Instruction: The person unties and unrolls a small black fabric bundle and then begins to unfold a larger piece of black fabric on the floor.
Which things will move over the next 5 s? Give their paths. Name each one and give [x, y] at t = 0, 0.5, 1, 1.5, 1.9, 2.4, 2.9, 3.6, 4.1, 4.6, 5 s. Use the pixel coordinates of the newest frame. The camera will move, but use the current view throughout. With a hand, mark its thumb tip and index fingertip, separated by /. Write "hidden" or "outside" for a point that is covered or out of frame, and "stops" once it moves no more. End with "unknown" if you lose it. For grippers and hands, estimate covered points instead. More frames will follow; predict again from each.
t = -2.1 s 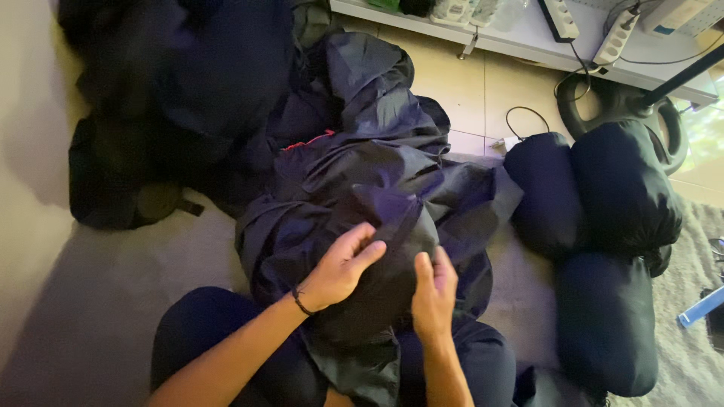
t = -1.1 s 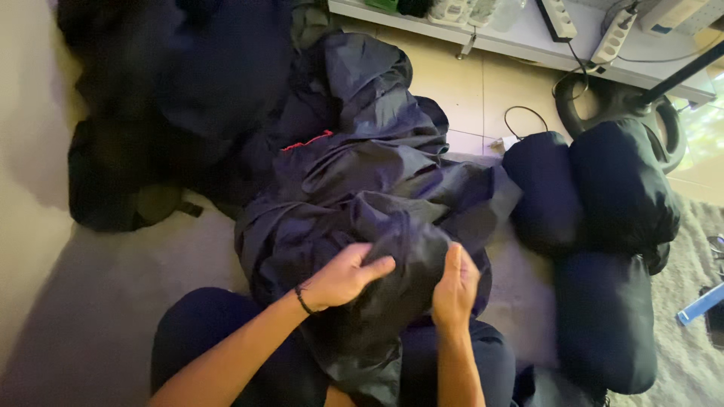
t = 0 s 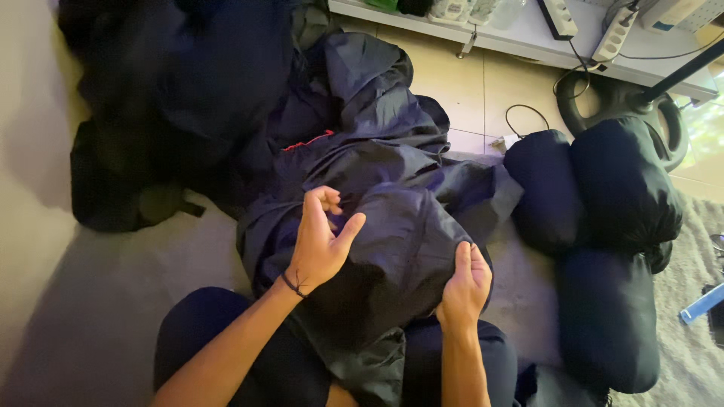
left hand: [359, 219]/[336, 205] [388, 253]/[371, 265] [389, 239]/[385, 256] [380, 242]/[359, 234] [367, 232]/[353, 251] [355, 222]/[345, 237] [384, 237]/[370, 249] [375, 240]/[373, 253] [364, 228]/[362, 252] [349, 224]/[356, 241] [337, 217]/[346, 231]
right hand: [464, 248]/[450, 256] [448, 256]/[449, 248] [422, 246]/[412, 257] [435, 244]/[425, 263] [439, 252]/[420, 275] [400, 266]/[399, 264] [427, 244]/[423, 252] [420, 252]/[415, 266] [441, 256]/[441, 268] [448, 247]/[461, 243] [424, 251]/[435, 267]

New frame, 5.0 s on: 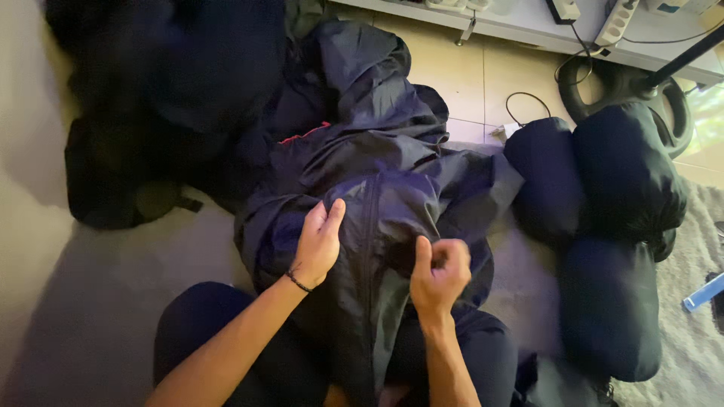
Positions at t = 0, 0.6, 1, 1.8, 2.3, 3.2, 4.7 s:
left hand: [333, 209]/[342, 223] [355, 220]/[362, 237] [349, 212]/[349, 215] [347, 224]/[343, 250] [342, 217]/[335, 233] [361, 236]/[322, 253] [349, 225]/[356, 234]
right hand: [421, 242]/[432, 258] [441, 240]/[428, 248] [409, 258]/[410, 260] [414, 256]/[415, 265] [429, 253]/[433, 263] [442, 243]/[445, 248] [437, 240]/[464, 238]

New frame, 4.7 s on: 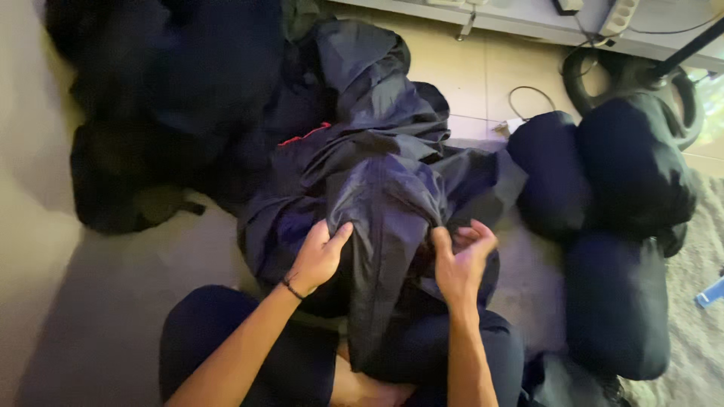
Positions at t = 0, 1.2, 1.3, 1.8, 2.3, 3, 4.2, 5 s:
large black nylon garment with zipper: [376, 207] [373, 203] [372, 200] [371, 205] [365, 198] stops
left hand: [351, 225]/[358, 233] [345, 219]/[331, 210] [348, 221]/[322, 205] [395, 271]/[395, 276] [357, 232]/[362, 240] [386, 256]/[395, 259] [374, 247]/[361, 220] [350, 223]/[341, 230]
right hand: [440, 238]/[467, 235] [453, 234]/[443, 246] [458, 233]/[444, 239] [447, 240]/[425, 232] [384, 254]/[381, 264] [429, 243]/[424, 230] [404, 242]/[396, 271] [371, 265]/[372, 274]

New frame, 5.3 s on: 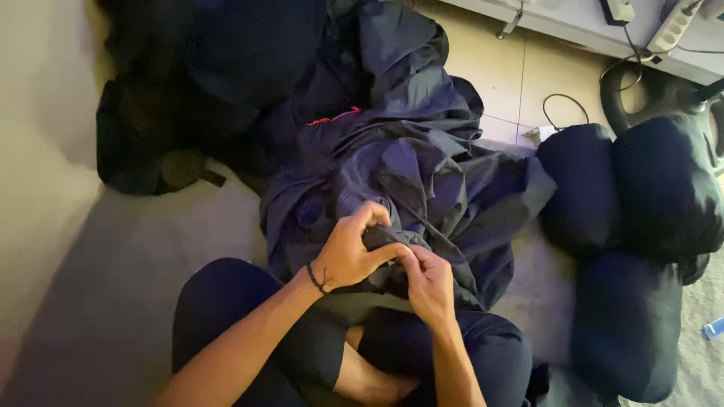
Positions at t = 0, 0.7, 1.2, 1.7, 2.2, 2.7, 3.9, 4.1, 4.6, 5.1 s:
large black nylon garment with zipper: [396, 187] [410, 186] [420, 187] [417, 198] [395, 183] [406, 188] [424, 161] [406, 164] [416, 164] [418, 169]
left hand: [407, 248]/[389, 233] [392, 232]/[392, 233] [332, 208]/[328, 204] [220, 154]/[236, 166] [402, 263]/[398, 223] [412, 288]/[407, 279] [431, 273]/[408, 268] [428, 281]/[409, 270] [430, 293]/[413, 277] [419, 252]/[410, 272]
right hand: [407, 257]/[396, 262] [412, 247]/[406, 257] [458, 240]/[453, 249] [510, 255]/[506, 262] [439, 254]/[433, 263] [428, 261]/[439, 255] [522, 114]/[515, 112] [468, 205]/[465, 215] [424, 252]/[426, 242] [421, 273]/[422, 272]

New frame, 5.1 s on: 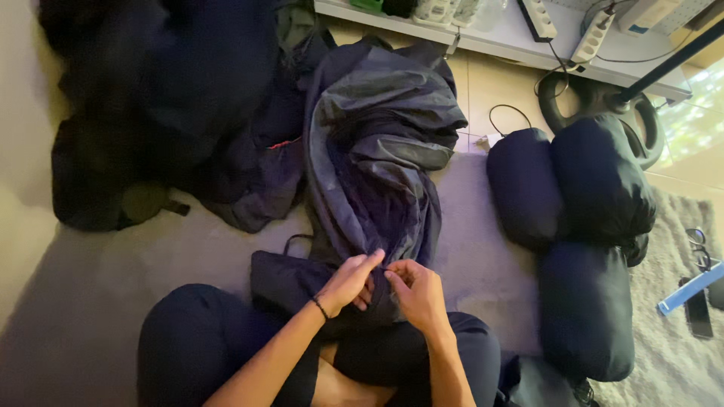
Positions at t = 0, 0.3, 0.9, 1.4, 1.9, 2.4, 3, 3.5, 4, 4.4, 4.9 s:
large black nylon garment with zipper: [376, 181] [373, 180] [370, 177] [371, 181] [376, 200] [376, 208] [372, 208] [378, 214] [374, 223] [370, 222] [382, 226]
left hand: [384, 258]/[379, 279] [376, 254]/[362, 271] [366, 246]/[364, 264] [389, 315]/[364, 314] [395, 333]/[368, 324] [369, 340]/[361, 335] [363, 276]/[354, 280] [350, 264]/[344, 261] [306, 245]/[296, 220] [369, 264]/[360, 266] [356, 259]/[347, 265]
right hand: [388, 278]/[389, 277] [382, 282]/[383, 286] [381, 285]/[382, 292] [404, 270]/[402, 276] [400, 273]/[398, 280] [418, 248]/[416, 252] [385, 255]/[384, 261] [411, 249]/[411, 252] [430, 244]/[430, 247] [399, 253]/[397, 256] [440, 237]/[440, 243]

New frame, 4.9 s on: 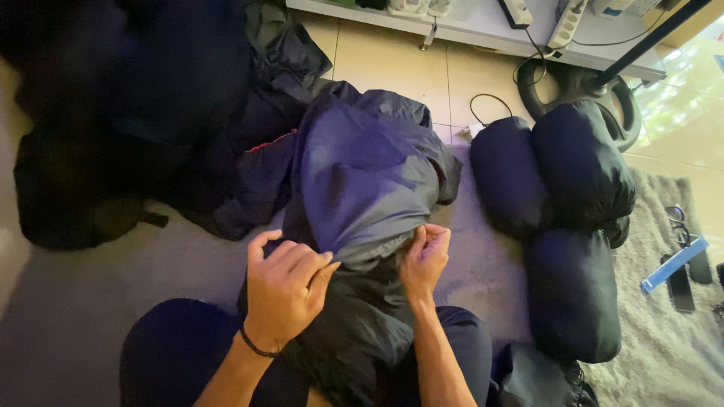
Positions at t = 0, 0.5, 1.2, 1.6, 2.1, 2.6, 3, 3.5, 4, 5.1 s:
large black nylon garment with zipper: [364, 226] [357, 229] [351, 238] [356, 233] [357, 235] [357, 245] [362, 250] stops
left hand: [337, 264]/[329, 271] [336, 290]/[322, 292] [297, 321]/[290, 308] [303, 257]/[309, 234] [353, 266]/[345, 258] [348, 278]/[345, 278] [353, 263]/[331, 270] [332, 263]/[310, 264] [343, 295]/[329, 289] [303, 257]/[291, 240]
right hand: [424, 233]/[425, 238] [417, 228]/[427, 219] [329, 195]/[316, 185] [413, 227]/[434, 202] [481, 234]/[482, 221] [438, 182]/[436, 157] [411, 247]/[412, 232] [415, 244]/[441, 219] [416, 219]/[408, 224] [444, 239]/[440, 239]

